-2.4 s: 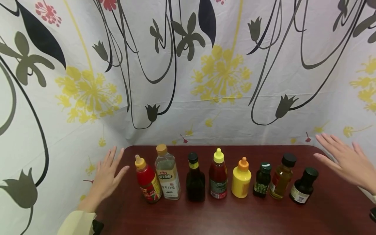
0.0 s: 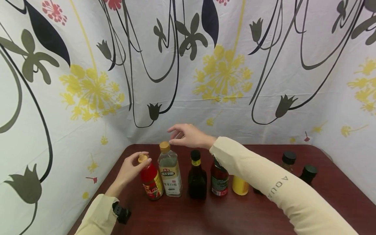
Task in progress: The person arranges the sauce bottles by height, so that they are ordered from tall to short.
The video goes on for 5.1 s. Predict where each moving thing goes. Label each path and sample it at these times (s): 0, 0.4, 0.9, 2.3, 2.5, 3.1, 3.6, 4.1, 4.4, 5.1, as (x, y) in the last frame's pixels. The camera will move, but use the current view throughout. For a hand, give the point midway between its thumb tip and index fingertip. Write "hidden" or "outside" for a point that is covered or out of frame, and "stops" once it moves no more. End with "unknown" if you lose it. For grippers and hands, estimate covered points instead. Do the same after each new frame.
clear vinegar bottle with orange cap: (170, 172) (170, 172) (170, 171) (169, 158) (168, 153) (163, 147) (160, 152) stops
right hand: (172, 138) (164, 143) (164, 149) (163, 134) (162, 130) (159, 127) (155, 131) (154, 129) (155, 128) (159, 116)

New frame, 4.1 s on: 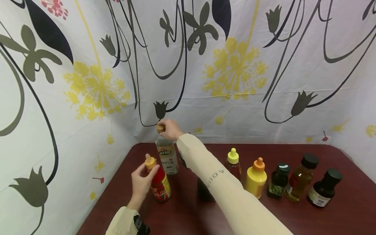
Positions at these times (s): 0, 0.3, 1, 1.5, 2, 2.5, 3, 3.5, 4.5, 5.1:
red squeeze bottle with orange nozzle: (160, 182) (160, 182) (160, 182) (160, 182) (160, 182) (160, 182) (160, 182) (160, 182) (170, 172) (185, 162)
left hand: (159, 164) (159, 163) (160, 163) (159, 164) (159, 164) (159, 164) (159, 164) (158, 164) (173, 152) (191, 144)
right hand: (161, 129) (162, 128) (166, 116) (181, 110) (213, 110) (233, 136) (233, 154) stops

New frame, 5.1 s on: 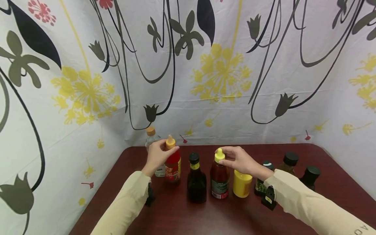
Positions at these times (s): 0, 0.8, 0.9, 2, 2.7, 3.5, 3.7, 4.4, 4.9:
red squeeze bottle with orange nozzle: (173, 163) (178, 158) (179, 158) (177, 159) (175, 156) stops
left hand: (179, 145) (184, 142) (184, 142) (178, 140) (177, 136) (182, 137) (193, 143) (204, 160) (204, 162)

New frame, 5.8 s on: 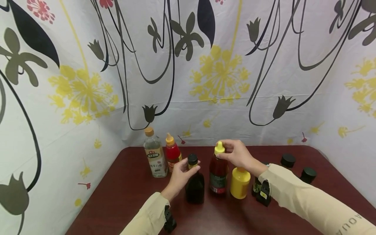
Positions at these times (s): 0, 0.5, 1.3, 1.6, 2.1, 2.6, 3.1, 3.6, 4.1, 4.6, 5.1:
dark red sauce bottle with yellow nozzle: (219, 171) (211, 156) (194, 150) (193, 149) stops
right hand: (220, 150) (211, 135) (194, 135) (192, 136) (190, 137) (189, 137) (191, 134) (208, 117) (246, 103) (278, 121) (284, 155)

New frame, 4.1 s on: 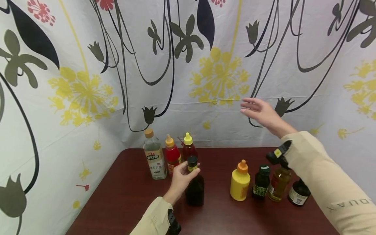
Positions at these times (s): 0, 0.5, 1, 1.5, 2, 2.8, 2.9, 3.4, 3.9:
black sauce bottle with yellow neck band: (194, 185) (194, 185) (194, 185) (194, 185) (194, 185) (192, 185) (191, 183) (199, 177) (211, 167)
left hand: (202, 166) (202, 166) (202, 166) (202, 166) (202, 167) (198, 165) (198, 163) (207, 158) (219, 149)
right hand: (245, 105) (278, 123) (283, 156) (285, 162) stops

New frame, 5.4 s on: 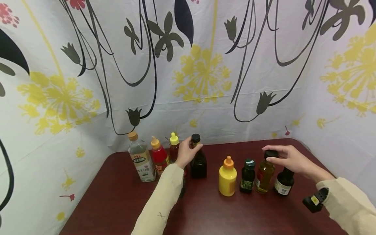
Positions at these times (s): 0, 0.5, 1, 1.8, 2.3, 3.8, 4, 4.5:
amber oil bottle with black cap: (266, 173) (266, 173) (265, 173) (266, 161) (258, 149) (216, 155) stops
right hand: (268, 154) (268, 156) (268, 156) (268, 141) (259, 129) (218, 137) (216, 139) (215, 139)

